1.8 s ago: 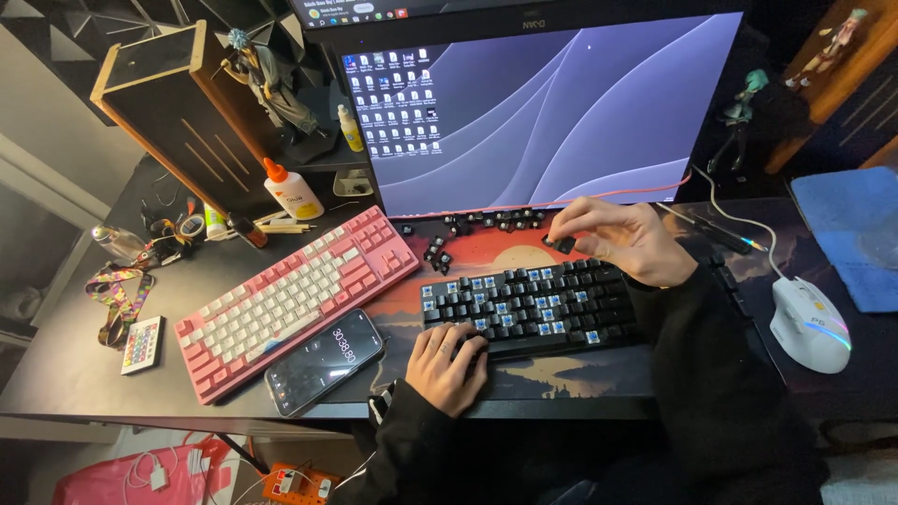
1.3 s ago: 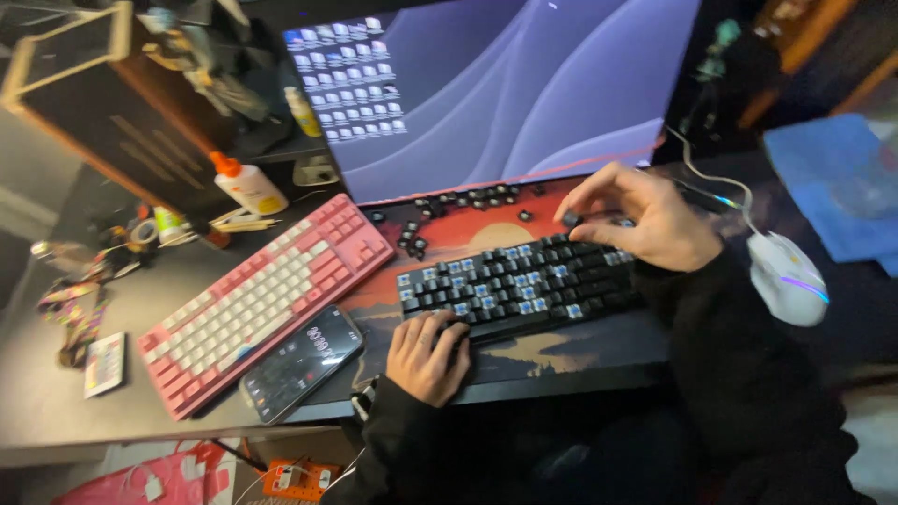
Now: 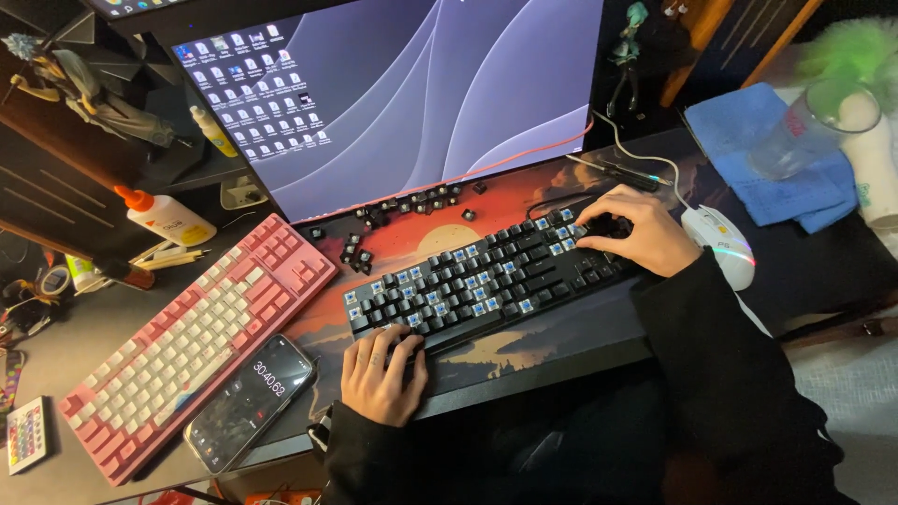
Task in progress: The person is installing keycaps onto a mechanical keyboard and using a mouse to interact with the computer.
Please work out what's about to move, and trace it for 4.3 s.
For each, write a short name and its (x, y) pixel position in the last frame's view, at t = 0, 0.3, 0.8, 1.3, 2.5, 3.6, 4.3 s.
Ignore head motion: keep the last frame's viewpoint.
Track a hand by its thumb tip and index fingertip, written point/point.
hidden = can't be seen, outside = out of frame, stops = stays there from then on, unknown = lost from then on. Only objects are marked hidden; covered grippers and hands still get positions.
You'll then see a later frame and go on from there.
black keycap: (581, 230) (590, 234) (623, 240) (630, 246) (633, 244) hidden hidden
black keycap: hidden hidden hidden hidden hidden (453, 197) (428, 241)
right hand: (582, 245)/(578, 225) (593, 245)/(588, 225) (627, 252)/(626, 233) (630, 253)/(628, 240) (629, 260)/(633, 258) (460, 219)/(455, 195) (429, 231)/(413, 236)

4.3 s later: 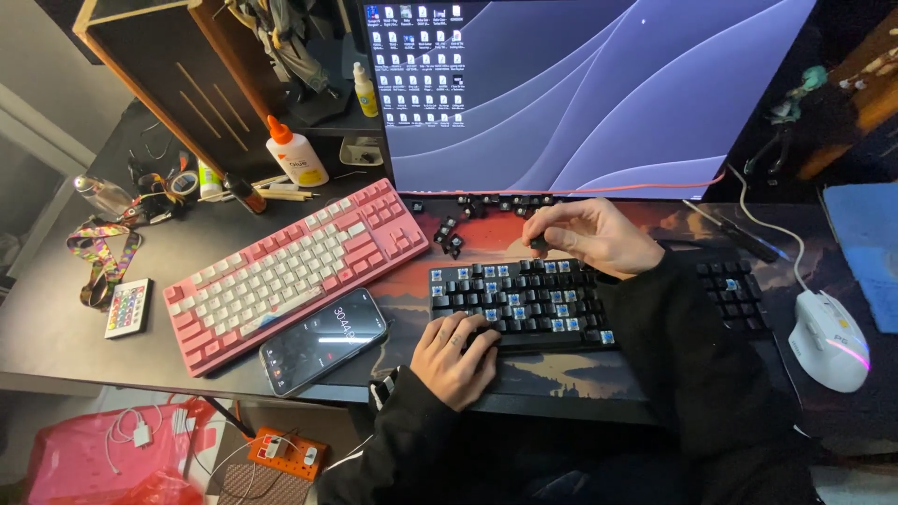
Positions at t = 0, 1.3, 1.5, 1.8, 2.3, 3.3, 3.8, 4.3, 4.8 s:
black keycap: (539, 244) (734, 275) (736, 273) (737, 279) hidden hidden hidden hidden hidden
black keycap: hidden hidden hidden hidden hidden (467, 258) (492, 278) (487, 316) (490, 310)
left hand: (493, 345)/(494, 336) (488, 327)/(485, 321) (458, 289)/(454, 281) (434, 263)/(441, 233) (449, 246)/(454, 236) (455, 316)/(460, 294) (487, 363)/(491, 354) (519, 466)/(517, 456) (569, 498)/(559, 483)
right hand: (543, 235)/(526, 235) (741, 286)/(735, 276) (736, 294)/(731, 285) (727, 296)/(729, 288) (660, 283)/(653, 262) (472, 266)/(456, 238) (499, 280)/(488, 268) (490, 324)/(487, 312) (489, 334)/(489, 318)

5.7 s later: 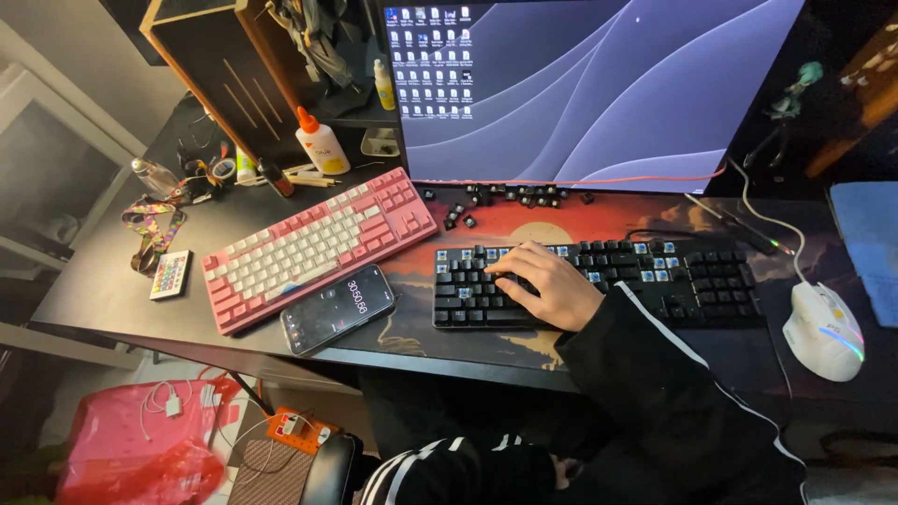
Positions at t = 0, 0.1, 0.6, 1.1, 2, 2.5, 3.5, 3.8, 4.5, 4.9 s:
black keycap: hidden hidden hidden (467, 314) (469, 287) (461, 296) hidden hidden hidden hidden
black keycap: hidden hidden hidden hidden hidden hidden (473, 216) (462, 236) (466, 293) (483, 292)
left hand: outside/(595, 495) (578, 504)/(594, 493) (542, 451)/(559, 437) (454, 314)/(463, 286) (427, 277)/(431, 274) (456, 302)/(458, 295) (449, 300)/(454, 295) (445, 298)/(447, 283) (457, 293)/(464, 275) (463, 303)/(471, 285)
right hand: (499, 279)/(492, 277) (500, 278)/(492, 275) (525, 273)/(511, 262) (485, 336)/(476, 308) (474, 293)/(468, 281) (464, 297)/(462, 290) (467, 238)/(474, 217) (467, 240)/(457, 217) (477, 297)/(461, 269) (475, 310)/(462, 290)

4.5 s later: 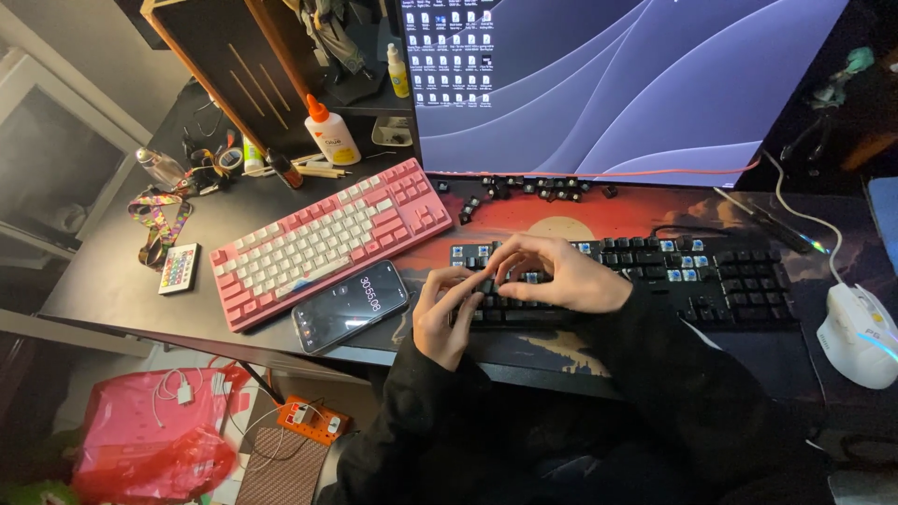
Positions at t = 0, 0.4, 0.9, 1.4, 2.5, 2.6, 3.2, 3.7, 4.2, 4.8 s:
black keycap: (487, 286) (506, 286) (536, 259) (532, 281) hidden hidden hidden hidden hidden hidden
black keycap: hidden hidden hidden hidden (473, 223) (485, 241) (501, 298) (494, 292) (507, 257) (516, 255)
left hand: (478, 286)/(485, 267) (484, 297)/(492, 279) (465, 289)/(482, 280) (521, 316)/(534, 288) (507, 308)/(508, 290) (488, 298)/(489, 285) (506, 305)/(499, 288) (499, 298)/(475, 253) (498, 265)/(490, 226) (496, 278)/(510, 257)
right hand: (499, 291)/(482, 262) (497, 304)/(485, 284) (527, 271)/(528, 256) (538, 293)/(542, 284) (475, 237)/(462, 213) (483, 256)/(471, 224) (502, 309)/(496, 287) (504, 310)/(500, 290) (510, 267)/(513, 252) (506, 263)/(520, 255)

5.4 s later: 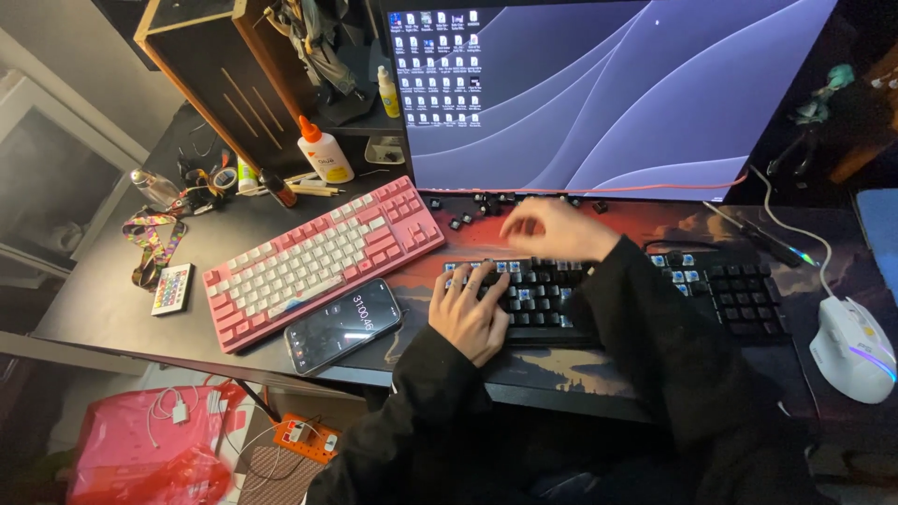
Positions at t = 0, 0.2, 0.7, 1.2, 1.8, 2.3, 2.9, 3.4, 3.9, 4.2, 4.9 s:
black keycap: hidden (506, 204) (513, 217) (528, 261) (522, 269) (513, 253) (496, 266) hidden hidden hidden hidden
black keycap: hidden hidden hidden hidden hidden hidden hidden (458, 224) (468, 234) (486, 248) (554, 266)
left hand: (492, 304)/(507, 278) (491, 306)/(507, 279) (499, 309)/(507, 277) (479, 313)/(483, 287) (467, 307)/(470, 293) stops
right hand: (509, 242)/(505, 235) (501, 213)/(509, 204) (509, 227)/(513, 211) (533, 266)/(515, 257) (523, 277)/(513, 265) (515, 265)/(510, 253) (503, 269)/(498, 264) (466, 234)/(459, 219) (469, 237)/(454, 225) (491, 264)/(476, 238) (554, 275)/(544, 259)

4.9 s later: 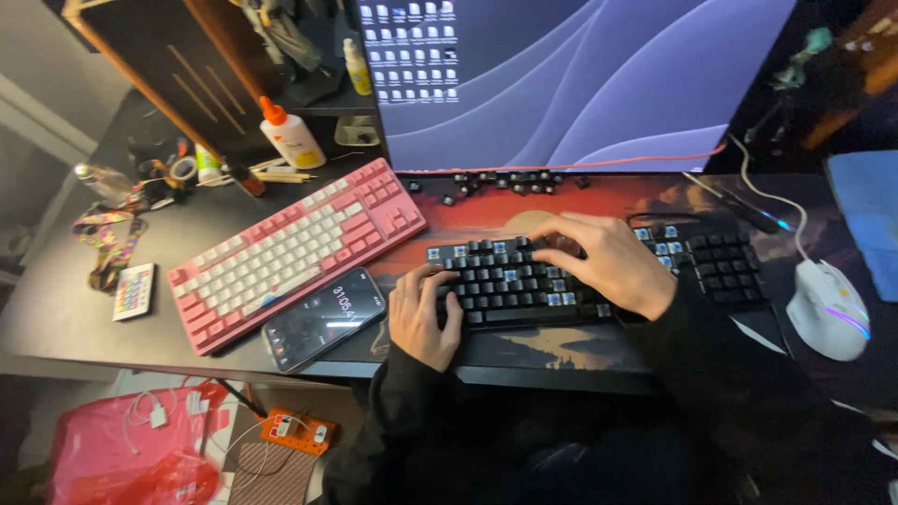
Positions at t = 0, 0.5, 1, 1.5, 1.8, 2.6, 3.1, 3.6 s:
black keycap: (537, 244) (566, 292) (573, 288) (569, 293) (567, 292) hidden hidden hidden
black keycap: hidden hidden hidden hidden hidden (502, 300) (509, 315) (662, 265)
left hand: (451, 293)/(453, 278) (439, 271)/(441, 258) (447, 230)/(441, 207) (453, 217)/(445, 193) (446, 211)/(449, 195) (503, 311)/(507, 283) (510, 325)/(488, 266) (473, 303)/(485, 292)
right hand: (538, 253)/(526, 237) (567, 298)/(565, 288) (572, 295)/(567, 285) (576, 299)/(565, 291) (571, 299)/(562, 292) (555, 311)/(553, 295) (517, 323)/(515, 307) (659, 279)/(659, 259)

